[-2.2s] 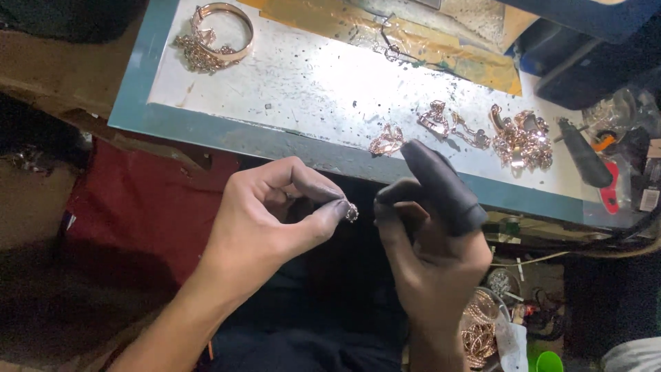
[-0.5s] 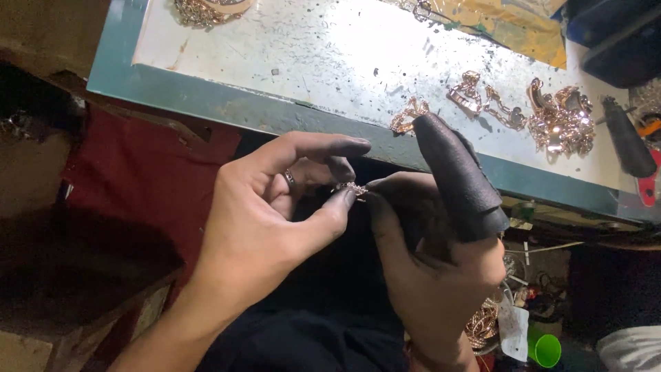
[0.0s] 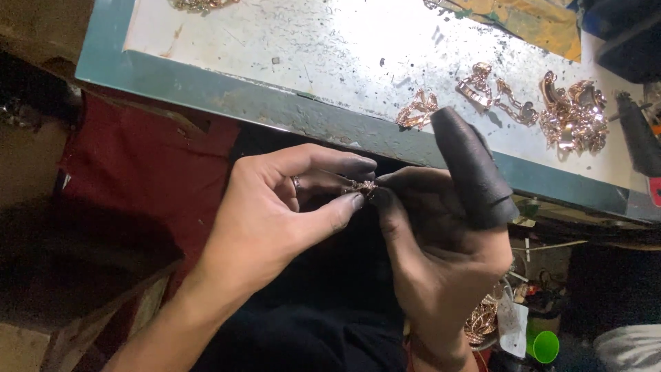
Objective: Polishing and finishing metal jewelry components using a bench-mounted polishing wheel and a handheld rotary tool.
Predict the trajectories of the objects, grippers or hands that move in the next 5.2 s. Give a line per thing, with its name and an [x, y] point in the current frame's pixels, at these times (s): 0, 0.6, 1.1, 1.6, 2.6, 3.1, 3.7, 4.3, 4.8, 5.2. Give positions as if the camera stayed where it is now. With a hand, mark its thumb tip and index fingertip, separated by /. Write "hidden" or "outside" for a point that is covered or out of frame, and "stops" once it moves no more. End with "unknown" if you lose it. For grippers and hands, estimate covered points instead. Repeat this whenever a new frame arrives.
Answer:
thin beaded charm bracelet: [365, 187] [365, 183] [367, 181] [361, 181] [360, 183] [360, 183] [358, 192] [350, 205] [352, 211] [388, 215]
left hand: [368, 201]/[372, 166] [363, 191]/[373, 173] [364, 188]/[360, 153] [353, 183]/[354, 144] [351, 185]/[362, 156] [352, 182]/[367, 157] [342, 185]/[351, 159] [339, 188]/[352, 167] [348, 185]/[352, 165] [377, 197]/[379, 179]
right hand: [375, 192]/[454, 124] [382, 177]/[472, 123] [379, 174]/[456, 119] [396, 178]/[439, 148] [385, 172]/[459, 102] [368, 192]/[415, 116] [387, 200]/[382, 116] [386, 224]/[435, 113] [378, 233]/[400, 157] [474, 240]/[473, 160]

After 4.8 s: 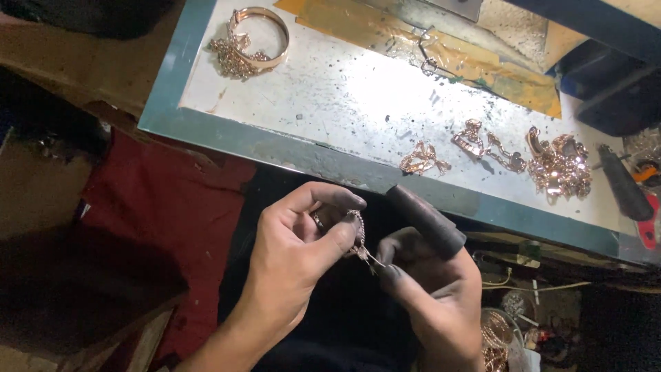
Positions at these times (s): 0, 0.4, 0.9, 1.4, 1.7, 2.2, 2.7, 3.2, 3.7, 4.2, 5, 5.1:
thin beaded charm bracelet: [362, 246] [399, 252] [422, 255] [432, 261] [434, 249] [434, 160] [393, 72] [412, 89] [398, 74] stops
link bracelet with flat plate: [469, 141] [469, 141] [469, 141] [469, 141] [469, 141] [469, 141] [469, 141] [469, 141] [469, 141] [474, 134] [499, 157] [497, 159]
left hand: [359, 223]/[363, 206] [384, 234]/[385, 219] [424, 263]/[428, 229] [419, 273]/[427, 241] [412, 233]/[423, 206] [422, 147]/[419, 122] [406, 65]/[431, 25] [401, 109]/[441, 61] [468, 143]/[473, 137] [464, 140]/[454, 142] [506, 145]/[516, 137] [506, 150]/[512, 141]
right hand: [385, 265]/[404, 200] [468, 273]/[465, 204] [422, 280]/[475, 194] [506, 283]/[483, 191] [498, 259]/[489, 171] [490, 203]/[505, 131] [515, 157]/[570, 109] [515, 161]/[563, 119] [549, 171]/[604, 143] [564, 189]/[572, 173] [533, 166]/[587, 132] [534, 169]/[589, 134]

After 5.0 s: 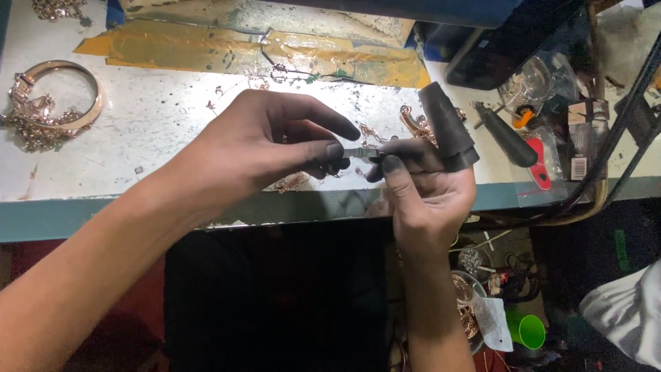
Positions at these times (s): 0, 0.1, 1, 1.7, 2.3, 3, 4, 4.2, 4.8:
link bracelet with flat plate: [360, 154] [359, 157] [351, 147] outside outside outside outside outside outside
left hand: [340, 152]/[358, 136] [340, 159]/[353, 142] [328, 140]/[348, 133] outside outside outside outside outside outside
right hand: [387, 159]/[434, 107] [390, 161]/[436, 109] [385, 149]/[415, 94] outside outside outside outside outside outside

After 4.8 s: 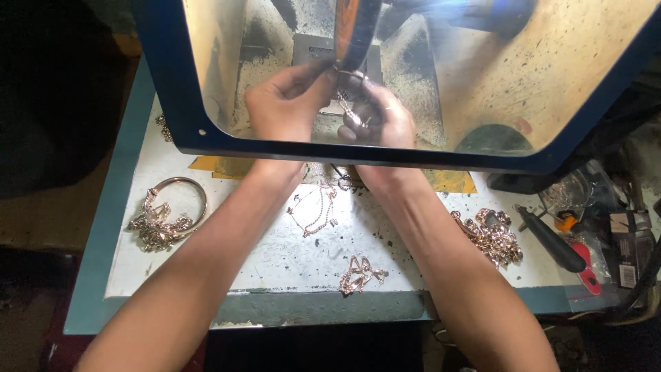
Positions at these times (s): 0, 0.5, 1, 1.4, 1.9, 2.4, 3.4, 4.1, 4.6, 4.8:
link bracelet with flat plate: [350, 77] [354, 84] [347, 81] [333, 72] [336, 64] [336, 75] [351, 85] [337, 73] [356, 77] [351, 78]
left hand: [340, 73]/[332, 59] [347, 71]/[337, 67] [337, 74]/[329, 68] [319, 68]/[307, 60] [324, 63]/[322, 45] [319, 65]/[319, 48] [348, 67]/[317, 38] [325, 62]/[318, 41] [351, 91]/[345, 68] [346, 93]/[341, 64]
right hand: [364, 81]/[351, 78] [371, 81]/[358, 77] [361, 85]/[351, 78] [348, 81]/[353, 80] [351, 72]/[347, 71] [346, 74]/[343, 71] [369, 84]/[370, 87] [349, 84]/[342, 91] [350, 73]/[341, 64] [344, 71]/[335, 70]

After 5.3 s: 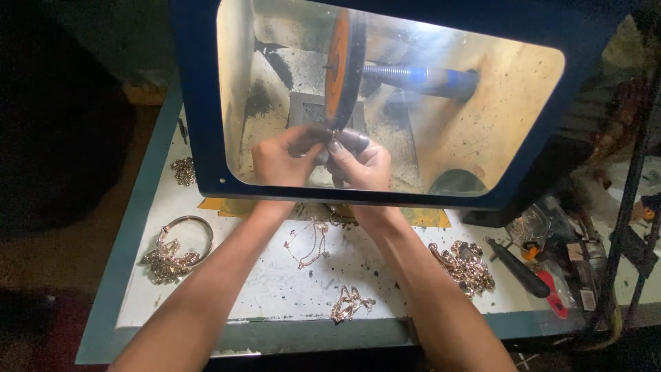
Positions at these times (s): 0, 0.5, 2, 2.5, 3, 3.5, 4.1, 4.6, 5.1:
left hand: [332, 145]/[324, 123] [329, 141]/[323, 126] [316, 145]/[319, 127] [322, 139]/[321, 127] [316, 145]/[317, 127] [314, 149]/[318, 125] [321, 143]/[322, 127] stops

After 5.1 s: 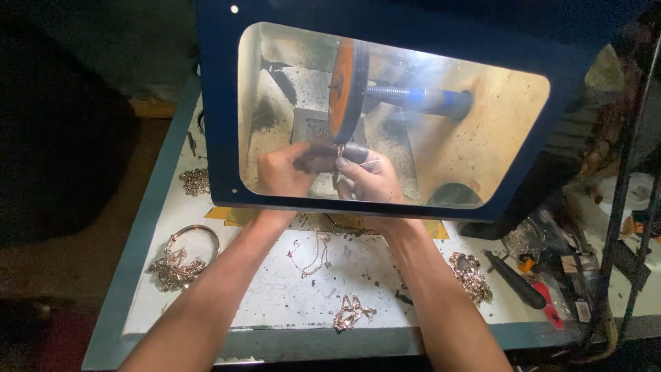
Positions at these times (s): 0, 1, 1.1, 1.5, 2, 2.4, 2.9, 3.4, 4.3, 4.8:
link bracelet with flat plate: [340, 152] [338, 151] [337, 151] [337, 154] [338, 152] [335, 151] [339, 152] [334, 153] [305, 145] [306, 147]
left hand: [328, 158]/[324, 142] [325, 154]/[327, 145] [328, 155]/[329, 145] [329, 155]/[326, 145] [330, 155]/[328, 143] [328, 156]/[325, 145] [306, 150]/[312, 133] [341, 167]/[320, 154] [304, 150]/[301, 139] [305, 153]/[302, 141]
right hand: [334, 155]/[327, 150] [333, 154]/[322, 148] [333, 151]/[322, 148] [329, 159]/[323, 152] [332, 156]/[324, 151] [330, 154]/[321, 153] [330, 153]/[322, 145] [324, 158]/[323, 144] [365, 172]/[368, 164] [351, 168]/[354, 154]

